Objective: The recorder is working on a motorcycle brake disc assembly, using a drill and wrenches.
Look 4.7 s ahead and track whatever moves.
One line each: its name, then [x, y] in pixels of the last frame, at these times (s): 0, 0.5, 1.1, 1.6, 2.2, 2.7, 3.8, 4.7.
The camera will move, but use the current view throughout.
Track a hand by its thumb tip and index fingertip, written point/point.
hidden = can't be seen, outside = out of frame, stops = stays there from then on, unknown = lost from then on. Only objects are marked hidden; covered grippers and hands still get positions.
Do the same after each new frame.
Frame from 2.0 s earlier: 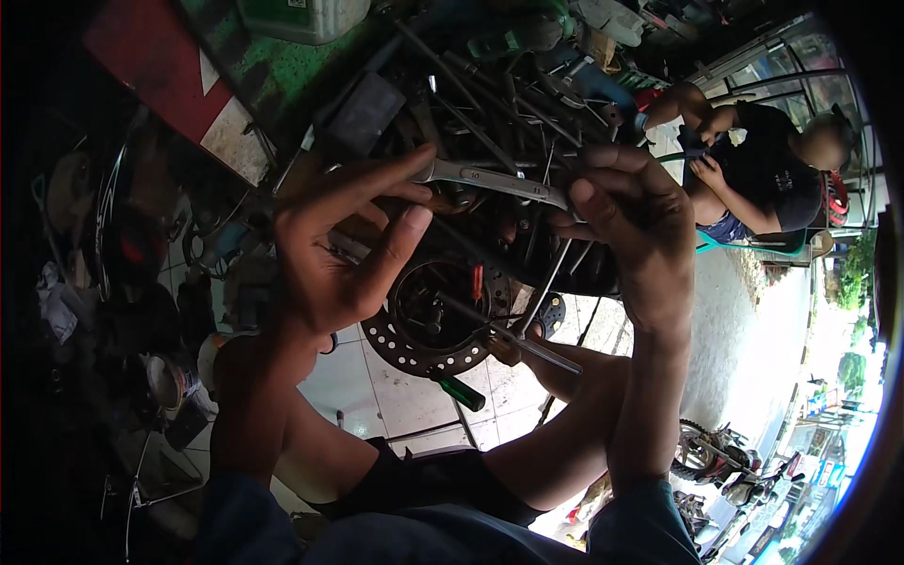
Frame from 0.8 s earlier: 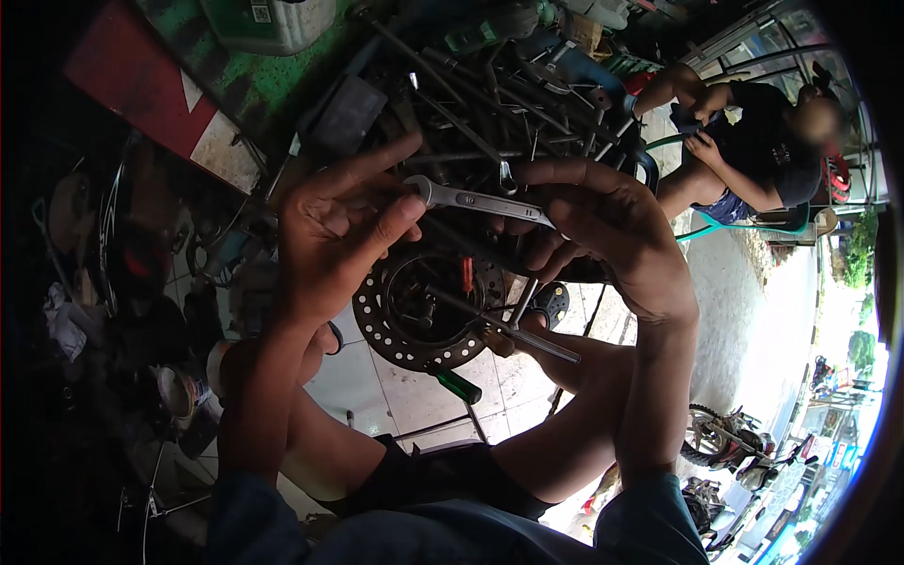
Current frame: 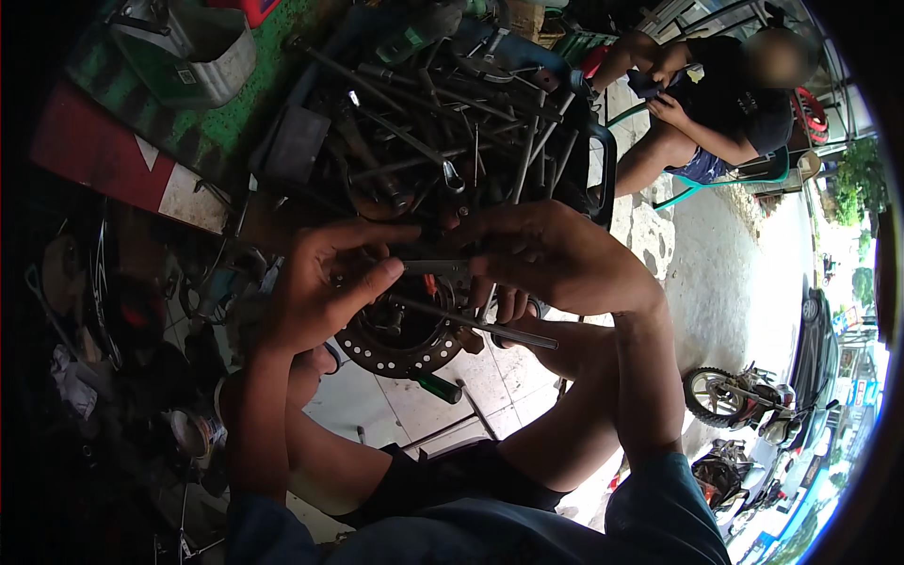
silver open-end wrench: [431, 267] [433, 310] [321, 186] [315, 192] [308, 185] [316, 186] [310, 183] [435, 283]
T-handle socket wrench: [520, 184] [520, 184] [520, 184] [504, 243] [517, 230] [511, 227] [580, 294] [488, 271]
left hand: [398, 267]/[410, 241] [406, 327]/[391, 344] [321, 195]/[350, 207] [301, 193]/[329, 218] [297, 188]/[322, 212] [306, 188]/[329, 217] [304, 188]/[323, 214] [438, 280]/[461, 290]
right hand: [482, 274]/[450, 244] [497, 307]/[447, 275] [562, 152]/[558, 130] [504, 198]/[534, 202] [521, 188]/[545, 195] [515, 188]/[535, 202] [544, 207]/[549, 211] [469, 161]/[452, 193]

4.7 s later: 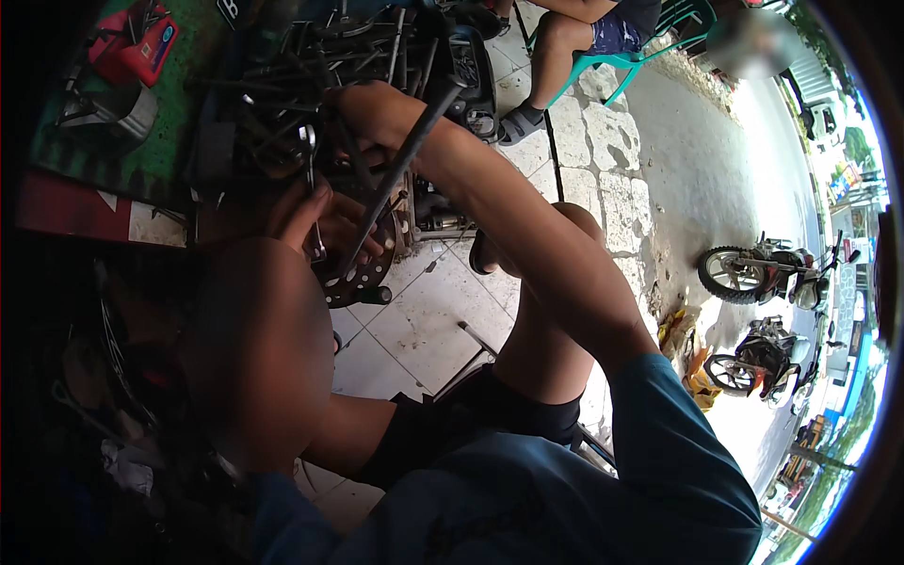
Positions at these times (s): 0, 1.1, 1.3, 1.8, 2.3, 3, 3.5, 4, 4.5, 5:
T-handle socket wrench: [359, 167] [279, 420] [328, 386] [431, 368] [441, 366] [444, 367] hidden hidden hidden hidden
left hand: [310, 185]/[341, 191] [241, 477]/[267, 475] [314, 406]/[332, 420] [435, 369]/[418, 370] [419, 358]/[420, 343] [420, 365]/[419, 351] [418, 367]/[417, 354] [420, 365]/[418, 352] [440, 348]/[435, 341] [431, 355]/[425, 346]
right hand: [327, 97]/[326, 127] [363, 32]/[362, 54] [388, 59]/[378, 62] [380, 89]/[367, 78] [359, 138]/[338, 127] [358, 137]/[340, 123] [360, 133]/[353, 121] [360, 130]/[350, 120] [317, 143]/[326, 139] [301, 162]/[319, 148]

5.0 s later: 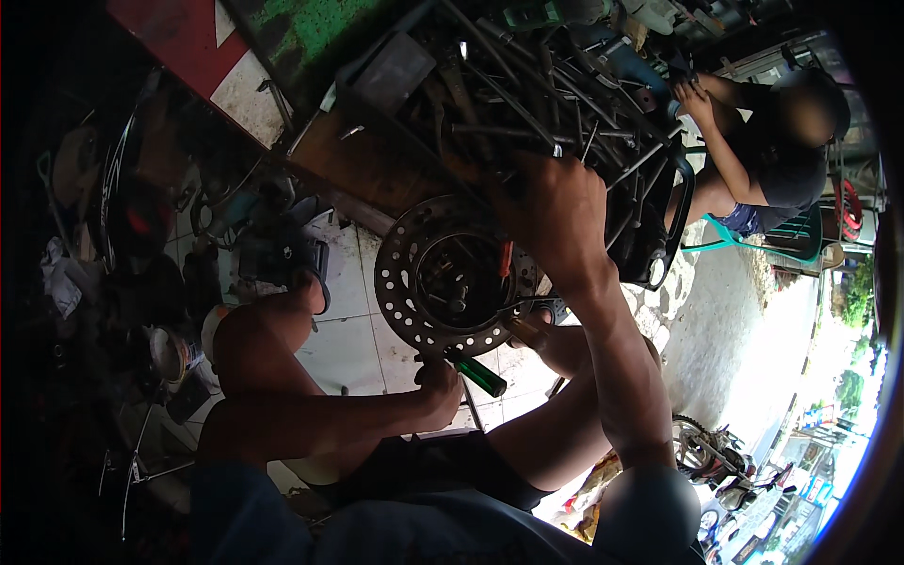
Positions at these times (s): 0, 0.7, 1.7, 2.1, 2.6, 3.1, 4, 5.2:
T-handle socket wrench: hidden hidden hidden hidden [440, 407] [416, 344] [408, 350] [355, 352]
left hand: [436, 397]/[434, 385] [434, 392]/[437, 381] [429, 392]/[440, 379] [426, 398]/[427, 388] [429, 388]/[425, 378] [429, 392]/[415, 374] [406, 353]/[396, 347] [252, 250]/[272, 269]
right hand: [489, 176]/[513, 176] [588, 193]/[598, 173] [570, 210]/[569, 175] [565, 206]/[569, 176] [635, 189]/[642, 171] [671, 204]/[672, 194] [656, 214]/[655, 193] [403, 395]/[402, 383]

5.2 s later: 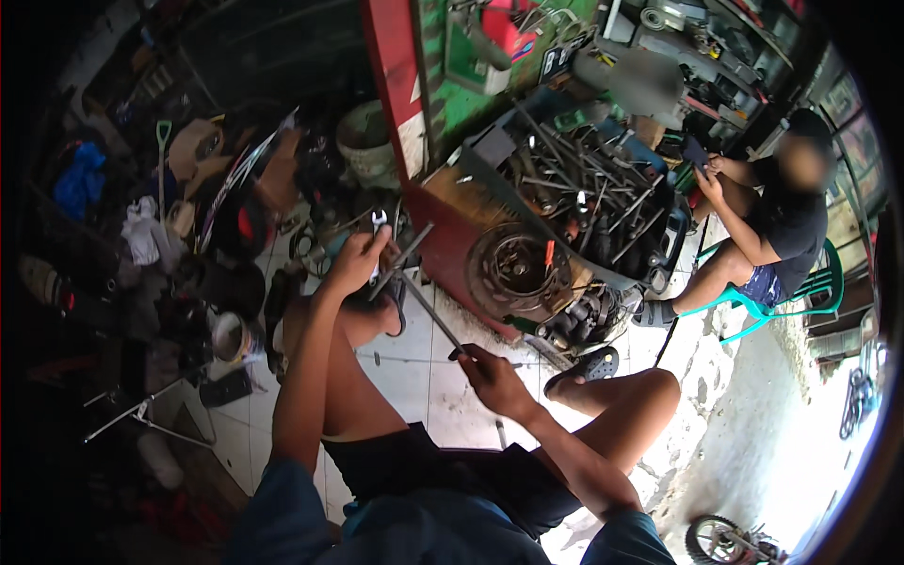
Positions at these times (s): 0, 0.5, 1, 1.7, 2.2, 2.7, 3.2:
silver open-end wrench: [379, 233] [359, 223] [352, 221] [351, 226] [363, 228] [364, 235] [389, 244]
T-handle socket wrench: [435, 319] [492, 335] [500, 305] [502, 306] [479, 322] [422, 315] [437, 321]
left hand: [387, 228]/[390, 253] [367, 212]/[384, 239] [355, 211]/[376, 226] [360, 219]/[369, 221] [369, 219]/[379, 225] [369, 230]/[378, 243] [397, 243]/[394, 270]
right hand: [463, 359]/[462, 358] [504, 344]/[504, 346] [523, 331]/[522, 342] [530, 336]/[527, 342] [492, 329]/[492, 329] [449, 347]/[435, 351] [469, 345]/[449, 346]

